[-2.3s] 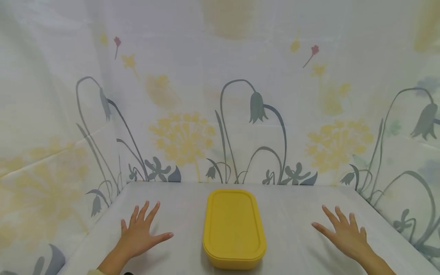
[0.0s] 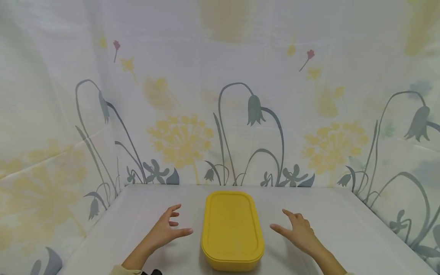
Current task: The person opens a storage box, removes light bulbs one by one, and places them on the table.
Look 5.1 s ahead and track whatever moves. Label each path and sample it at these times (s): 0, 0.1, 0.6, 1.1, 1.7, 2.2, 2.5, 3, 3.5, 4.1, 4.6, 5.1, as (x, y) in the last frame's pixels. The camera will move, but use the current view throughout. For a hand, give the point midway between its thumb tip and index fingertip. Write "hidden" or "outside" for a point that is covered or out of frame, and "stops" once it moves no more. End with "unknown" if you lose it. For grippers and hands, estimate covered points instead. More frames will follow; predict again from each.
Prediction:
yellow plastic box lid: (232, 225) (232, 225) (232, 225) (232, 225) (232, 225) (232, 225) (232, 225) (231, 224) (228, 220) (217, 209) (202, 205) (187, 205)
left hand: (189, 216) (191, 216) (199, 218) (207, 221) (210, 224) (210, 224) (210, 224) (210, 224) (206, 219) (192, 206) (176, 206) (161, 207)
right hand: (279, 217) (277, 217) (267, 218) (258, 217) (255, 221) (257, 220) (256, 220) (256, 219) (254, 213) (246, 208) (231, 207) (217, 207)

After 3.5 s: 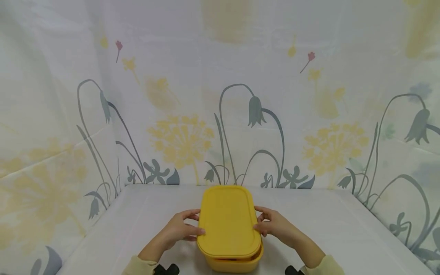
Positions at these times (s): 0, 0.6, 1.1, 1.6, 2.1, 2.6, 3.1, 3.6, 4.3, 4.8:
yellow plastic box lid: (228, 221) (217, 209) (202, 206) (187, 205) (170, 206) (156, 211) (149, 220) (148, 230) (152, 235) (152, 235)
left hand: (206, 219) (192, 207) (176, 206) (161, 207) (145, 207) (131, 209) (123, 218) (126, 228) (124, 238) (136, 226)
right hand: (254, 214) (246, 208) (231, 207) (217, 207) (200, 210) (185, 216) (176, 227) (175, 236) (178, 237) (173, 223)

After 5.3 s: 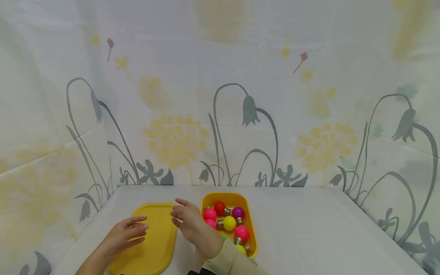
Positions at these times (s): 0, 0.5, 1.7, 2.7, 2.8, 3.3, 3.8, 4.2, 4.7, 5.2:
pink light bulb: (210, 225) (210, 225) (210, 225) (210, 225) (210, 225) (209, 230) (211, 229) (215, 225) (222, 221) (227, 217)
left hand: (150, 221) (179, 216) (203, 225) stops
right hand: (176, 203) (191, 194) (208, 195) (210, 220) (211, 222) (213, 229) (214, 227) (217, 224) (223, 220) (227, 217)

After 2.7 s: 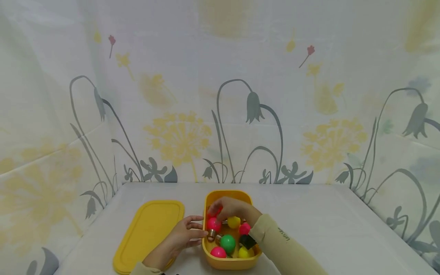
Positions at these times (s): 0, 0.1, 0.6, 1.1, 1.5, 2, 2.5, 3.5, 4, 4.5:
pink light bulb: (213, 226) (213, 226) (213, 230) (215, 228) (219, 224) (226, 221) (231, 217) (252, 212) (262, 210) (269, 209)
right hand: (214, 218) (215, 220) (217, 227) (218, 224) (222, 222) (227, 218) (232, 215) (250, 211) (261, 209) (268, 208)

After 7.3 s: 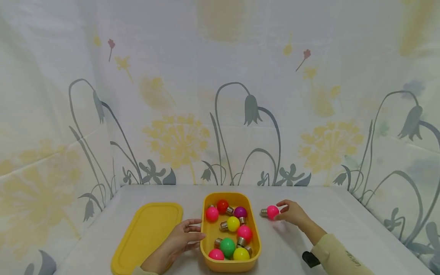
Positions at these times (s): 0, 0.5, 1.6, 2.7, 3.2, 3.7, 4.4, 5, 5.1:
right hand: (277, 211) (274, 209) (257, 203) (233, 198) (224, 195) (216, 199) (215, 206) (214, 216) (214, 216)

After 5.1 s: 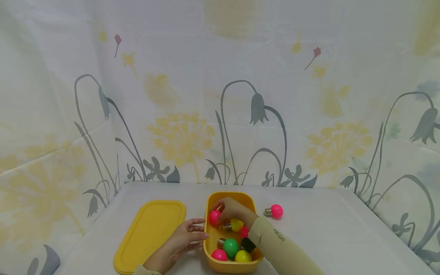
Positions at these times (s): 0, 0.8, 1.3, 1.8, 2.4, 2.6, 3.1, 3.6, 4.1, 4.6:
pink light bulb: (214, 216) (214, 212) (215, 210) (224, 207) (243, 210) (250, 211) (269, 211) (282, 213) (288, 217) (288, 219)
right hand: (217, 216) (216, 211) (217, 209) (226, 207) (245, 209) (252, 209) (270, 210) (283, 213) (289, 216) (291, 218)

